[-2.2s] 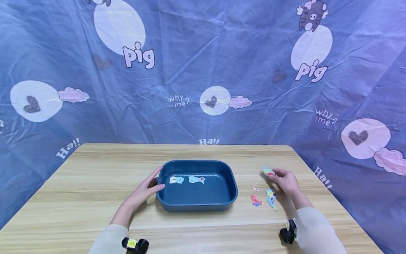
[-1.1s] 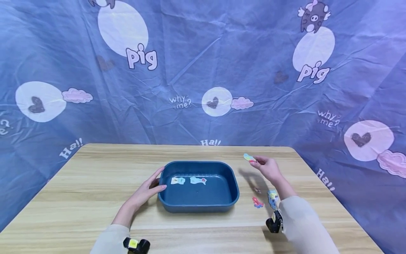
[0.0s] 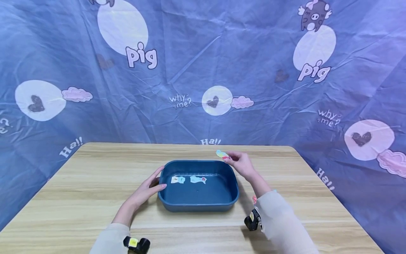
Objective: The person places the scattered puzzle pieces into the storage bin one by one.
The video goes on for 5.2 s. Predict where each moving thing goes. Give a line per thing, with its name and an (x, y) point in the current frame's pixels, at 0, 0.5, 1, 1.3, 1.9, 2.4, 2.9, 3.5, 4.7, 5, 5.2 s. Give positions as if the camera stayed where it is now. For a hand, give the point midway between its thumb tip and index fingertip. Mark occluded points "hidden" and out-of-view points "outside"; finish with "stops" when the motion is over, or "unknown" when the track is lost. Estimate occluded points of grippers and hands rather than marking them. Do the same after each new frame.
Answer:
green, yellow and red puzzle piece: (223, 155) (209, 158) (196, 163) (188, 168) (182, 174) (179, 180) (179, 186) (178, 187) stops
right hand: (230, 158) (214, 161) (201, 165) (194, 171) (187, 177) (185, 182) (183, 187) (182, 189) (182, 187) (184, 182) (185, 178)

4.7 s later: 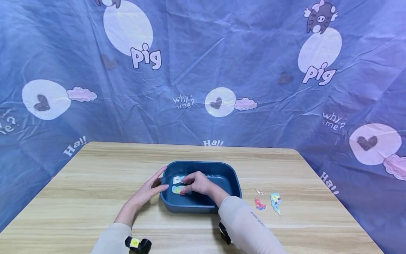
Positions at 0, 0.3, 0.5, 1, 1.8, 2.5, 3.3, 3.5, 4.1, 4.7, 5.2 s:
right hand: (184, 188) (186, 183) (188, 179) (201, 169) (244, 170) (263, 182) (267, 191) stops

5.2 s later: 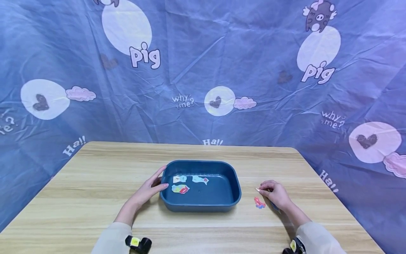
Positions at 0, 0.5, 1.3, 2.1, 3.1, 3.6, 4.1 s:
tiny white and pink puzzle piece: (258, 190) (257, 187) (253, 175) (240, 164) (209, 169) (199, 174) (197, 181)
right hand: (265, 192) (265, 189) (259, 177) (246, 166) (214, 171) (205, 177) (202, 183)

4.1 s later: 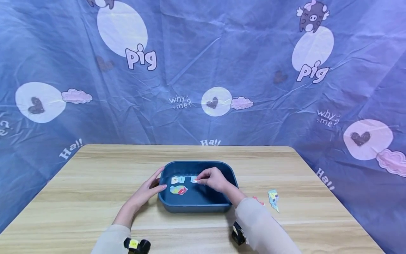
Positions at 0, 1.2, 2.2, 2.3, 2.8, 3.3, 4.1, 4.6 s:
right hand: (200, 183) (199, 189) (199, 184) (199, 182) (215, 172) (244, 171) (262, 192) (262, 201)

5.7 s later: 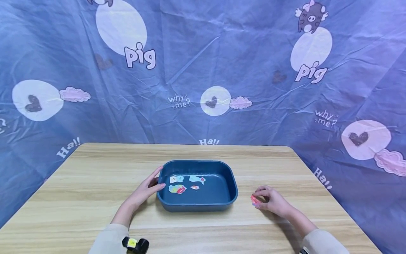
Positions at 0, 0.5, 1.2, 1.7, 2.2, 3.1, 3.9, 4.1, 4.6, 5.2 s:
red and purple puzzle piece: (256, 201) (255, 201) (255, 200) (254, 197) (254, 192) (250, 172) (234, 161) (228, 161) (212, 161) (196, 167)
right hand: (258, 203) (258, 203) (256, 202) (257, 200) (257, 195) (253, 173) (237, 163) (231, 163) (215, 165) (198, 170)

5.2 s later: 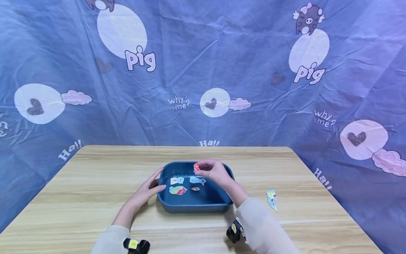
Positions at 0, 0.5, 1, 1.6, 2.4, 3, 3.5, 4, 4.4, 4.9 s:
red and purple puzzle piece: (197, 168) (188, 172) (180, 178) (175, 187) (174, 193) (173, 196) (171, 198) stops
right hand: (198, 170) (190, 175) (182, 181) (177, 190) (175, 196) (174, 199) (173, 199) (174, 199) (174, 197) (178, 183)

